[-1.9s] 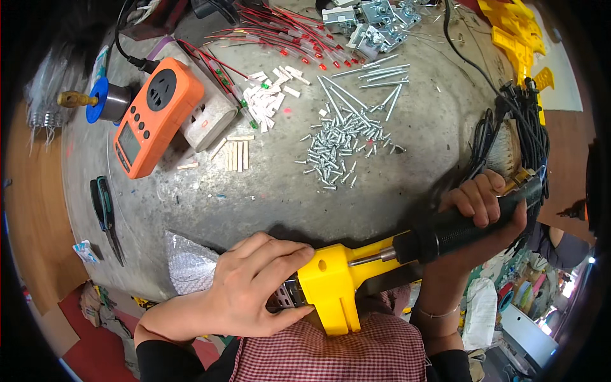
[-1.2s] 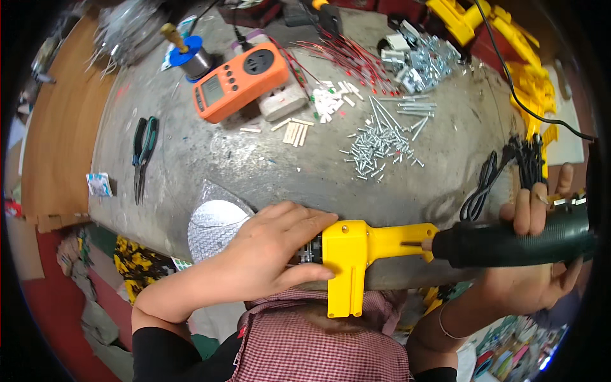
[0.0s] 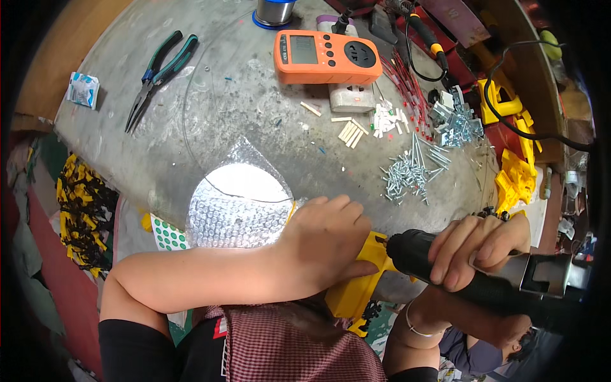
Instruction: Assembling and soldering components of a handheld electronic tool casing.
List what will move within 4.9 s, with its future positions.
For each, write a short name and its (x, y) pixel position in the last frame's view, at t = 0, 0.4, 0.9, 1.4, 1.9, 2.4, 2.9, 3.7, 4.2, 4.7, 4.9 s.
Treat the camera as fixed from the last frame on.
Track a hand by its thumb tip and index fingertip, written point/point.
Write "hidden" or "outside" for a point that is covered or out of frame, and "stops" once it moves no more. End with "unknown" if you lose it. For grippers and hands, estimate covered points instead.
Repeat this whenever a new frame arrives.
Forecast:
yellow handheld tool with wrapped heating disc: (365, 263) (361, 257) (365, 257) (362, 255) (363, 255) (352, 250) (359, 254) (359, 254) (355, 251) stops
dark green electric screwdriver: (473, 277) (488, 289) (482, 269) (482, 269) (467, 301) (433, 286) (430, 285) (426, 276) (428, 281) (447, 274) (445, 258)
left hand: (366, 270)/(364, 230) (354, 273)/(358, 226) (350, 275)/(372, 217) (354, 269)/(371, 231) (346, 277)/(368, 225) (318, 268)/(346, 219) (323, 272)/(351, 220) (329, 274)/(362, 225) (326, 270)/(362, 223) (326, 279)/(360, 224) (322, 279)/(340, 217)
right hand: (537, 344)/(518, 249) (541, 345)/(553, 255) (535, 290)/(532, 245) (536, 294)/(531, 241) (505, 322)/(510, 277) (479, 298)/(473, 278) (473, 296)/(465, 281) (472, 278)/(463, 265) (478, 285)/(467, 269) (493, 274)/(484, 257) (494, 260)/(482, 242)

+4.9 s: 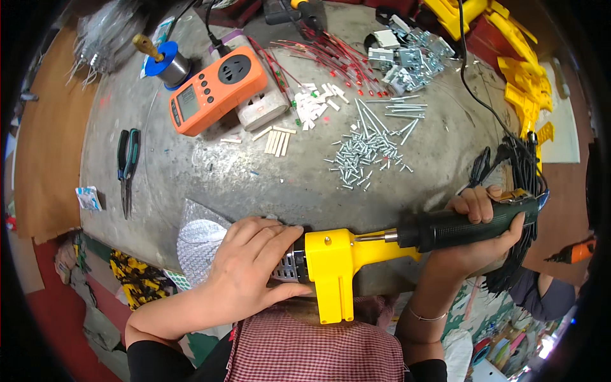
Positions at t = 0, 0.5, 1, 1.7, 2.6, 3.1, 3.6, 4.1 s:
yellow handheld tool with wrapped heating disc: (327, 259) (333, 262) (335, 265) (332, 268) (322, 261) (316, 254) (333, 254) (350, 273)
dark green electric screwdriver: (456, 228) (454, 230) (452, 229) (449, 231) (453, 232) (441, 261) (448, 262) (341, 329)
left hand: (304, 289)/(297, 228) (310, 291)/(297, 231) (311, 293)/(298, 232) (309, 290)/(309, 231) (305, 292)/(304, 230) (298, 284)/(285, 226) (308, 288)/(295, 226) (352, 263)/(330, 202)
right hand: (523, 212)/(499, 193) (521, 218)/(496, 203) (519, 206)/(494, 194) (519, 211)/(492, 197) (530, 216)/(500, 194) (510, 252)/(486, 240) (513, 254)/(492, 238) outside/(427, 286)

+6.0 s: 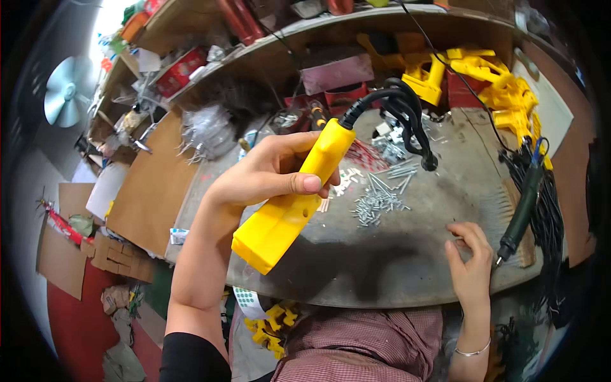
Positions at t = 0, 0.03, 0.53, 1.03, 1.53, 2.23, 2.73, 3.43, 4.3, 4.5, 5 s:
yellow handheld tool with wrapped heating disc: (286, 210) (283, 213) (337, 266) (353, 260) (353, 260) (353, 260) (353, 260) (365, 263) (138, 323) (183, 344) (207, 344)
sheet of green dot stickers: (248, 302) (248, 302) (248, 302) (248, 302) (254, 298) (251, 292) (263, 298) hidden (247, 299) stops
left hand: (330, 194)/(345, 154) (318, 192)/(339, 151) (383, 277)/(412, 215) (314, 244)/(324, 215) (253, 310)/(250, 302) (259, 308)/(257, 302) (254, 310)/(251, 304) (376, 272)/(389, 237) (87, 294)/(88, 281) (117, 313)/(121, 308) (172, 336)/(178, 337)
right hand: (452, 246)/(455, 229) (446, 246)/(449, 228) (459, 246)/(497, 186) (482, 251)/(487, 236) (279, 337)/(271, 330) (255, 306)/(258, 302) (272, 309)/(267, 309) (415, 301)/(409, 293) outside outside (249, 381)/(234, 372)

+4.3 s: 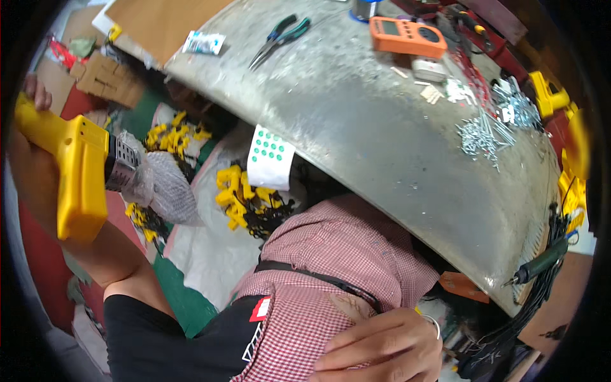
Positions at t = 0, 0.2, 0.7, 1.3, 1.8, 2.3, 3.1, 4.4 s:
yellow handheld tool with wrapped heating disc: (86, 158) (141, 193) (166, 193) hidden hidden hidden hidden hidden
wooden popsicle stick: hidden hidden (232, 324) (288, 182) (290, 160) (218, 46) hidden hidden
left hand: (27, 111)/(39, 88) (70, 140)/(78, 133) (133, 174)/(138, 176) (233, 227)/(231, 227) (244, 176)/(246, 175) (210, 74)/(217, 74) (215, 26)/(221, 28) outside
right hand: outside (292, 373)/(277, 376) (238, 308)/(220, 291) (277, 213)/(277, 217) (284, 195)/(286, 198) (300, 183)/(309, 175) (352, 198)/(356, 192) (359, 196)/(360, 192)

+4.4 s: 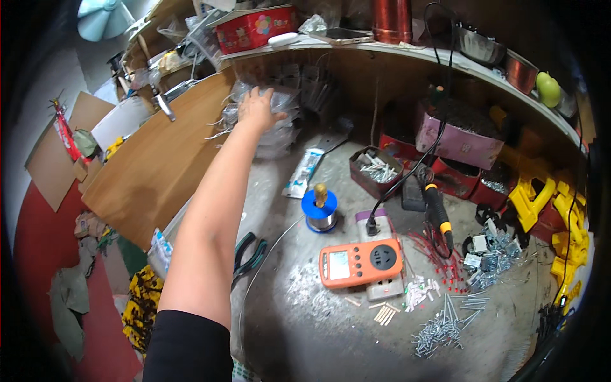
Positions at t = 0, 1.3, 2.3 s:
bubble-wrapped heating plate with wires: (263, 107) outside outside
left hand: (279, 117)/(268, 90) outside outside/(417, 381)
right hand: outside outside outside/(420, 378)

